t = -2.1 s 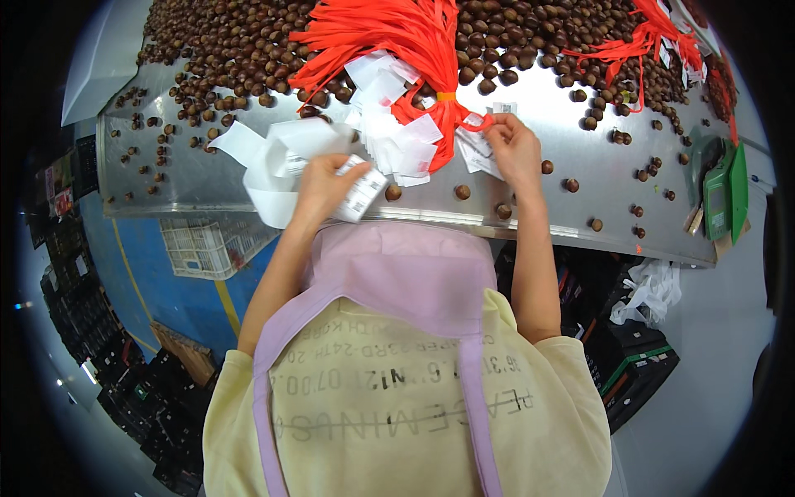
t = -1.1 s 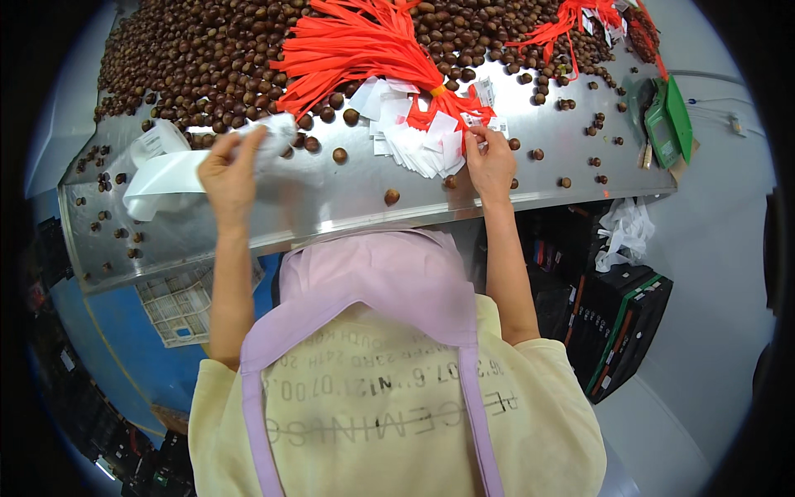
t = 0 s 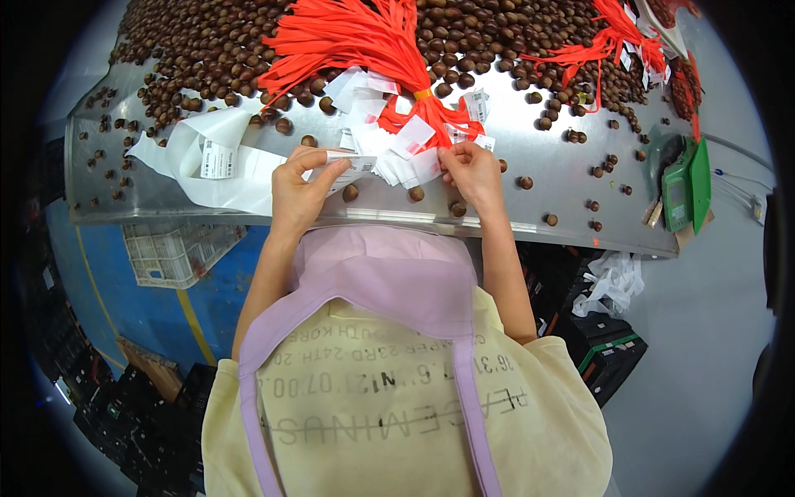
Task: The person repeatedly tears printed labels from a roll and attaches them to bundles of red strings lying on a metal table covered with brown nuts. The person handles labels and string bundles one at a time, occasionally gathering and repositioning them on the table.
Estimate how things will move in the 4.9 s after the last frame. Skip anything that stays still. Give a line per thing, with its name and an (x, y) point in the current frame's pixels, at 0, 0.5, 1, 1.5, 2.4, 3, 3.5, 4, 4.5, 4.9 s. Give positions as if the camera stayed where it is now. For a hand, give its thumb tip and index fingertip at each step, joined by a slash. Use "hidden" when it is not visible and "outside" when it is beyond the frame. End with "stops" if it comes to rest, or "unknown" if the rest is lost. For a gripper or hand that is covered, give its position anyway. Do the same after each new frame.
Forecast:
white strip of printed labels: (236, 168) (238, 168) (250, 169) (262, 173) (261, 174) (261, 176) stops
left hand: (346, 164)/(342, 161) (356, 167)/(350, 164) (386, 182)/(383, 176) (400, 174)/(394, 172) (396, 165)/(393, 163) (397, 163)/(392, 164) (398, 183)/(383, 185) (388, 188)/(378, 178) (372, 180)/(367, 183) (384, 196)/(383, 187)
right hand: (443, 151)/(448, 158) (453, 154)/(453, 150) (431, 160)/(425, 157) (422, 158)/(412, 161) (426, 159)/(411, 167) (424, 158)/(413, 163) (431, 147)/(420, 150) (477, 129)/(473, 130) (447, 150)/(461, 129) (390, 194)/(391, 178)

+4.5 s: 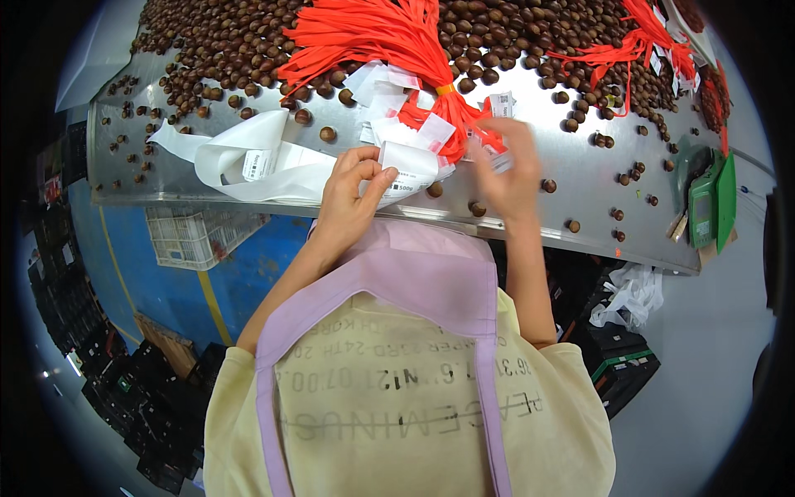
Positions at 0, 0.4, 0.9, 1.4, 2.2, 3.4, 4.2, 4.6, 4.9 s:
white strip of printed labels: (280, 168) (281, 170) (277, 171) (277, 158) (274, 158) (263, 152) (261, 154) (266, 151) (267, 157)
bundle of red strings with white tags: (393, 52) (393, 52) (395, 53) (392, 50) (395, 42) stops
left hand: (390, 175)/(385, 178) (402, 191)/(401, 183) (399, 192)/(399, 183) (440, 186)/(439, 177) (432, 164)/(435, 156) (433, 150)/(433, 146) (438, 135)/(440, 129) (467, 138)/(470, 128) (455, 142)/(457, 131)
right hand: (468, 147)/(483, 127) (408, 190)/(410, 174) (476, 148)/(475, 142) (458, 162)/(452, 145) (466, 110)/(468, 105) (495, 104)/(495, 100) (529, 108)/(498, 70) (526, 124)/(492, 80) (526, 116)/(496, 78)

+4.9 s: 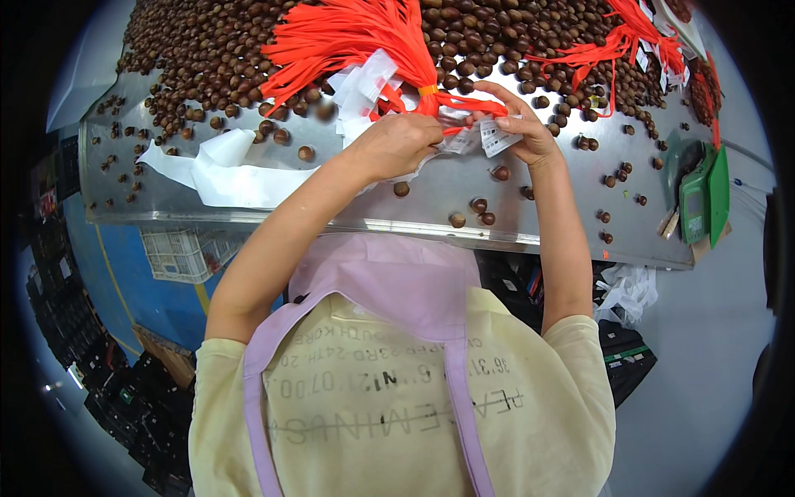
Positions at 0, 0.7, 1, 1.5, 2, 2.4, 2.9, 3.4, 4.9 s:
bundle of red strings with white tags: (373, 55) (374, 56) (370, 56) (369, 56) (369, 57) (388, 59) (409, 62) (422, 65) (412, 76)
left hand: (433, 154)/(434, 143) (415, 156)/(415, 151) (413, 160)/(415, 151) (410, 162)/(411, 155) (411, 153)/(413, 140) (411, 149)/(411, 135) (413, 144)/(410, 133) (412, 155)/(408, 146) (366, 196)/(367, 191)
right hand: (502, 125)/(472, 86) (479, 91)/(482, 94) (457, 116)/(465, 97) (423, 128)/(439, 124) (432, 117)/(440, 122) (438, 140)/(447, 149) (432, 195)/(445, 196) (517, 102)/(507, 87) (408, 176)/(412, 159)

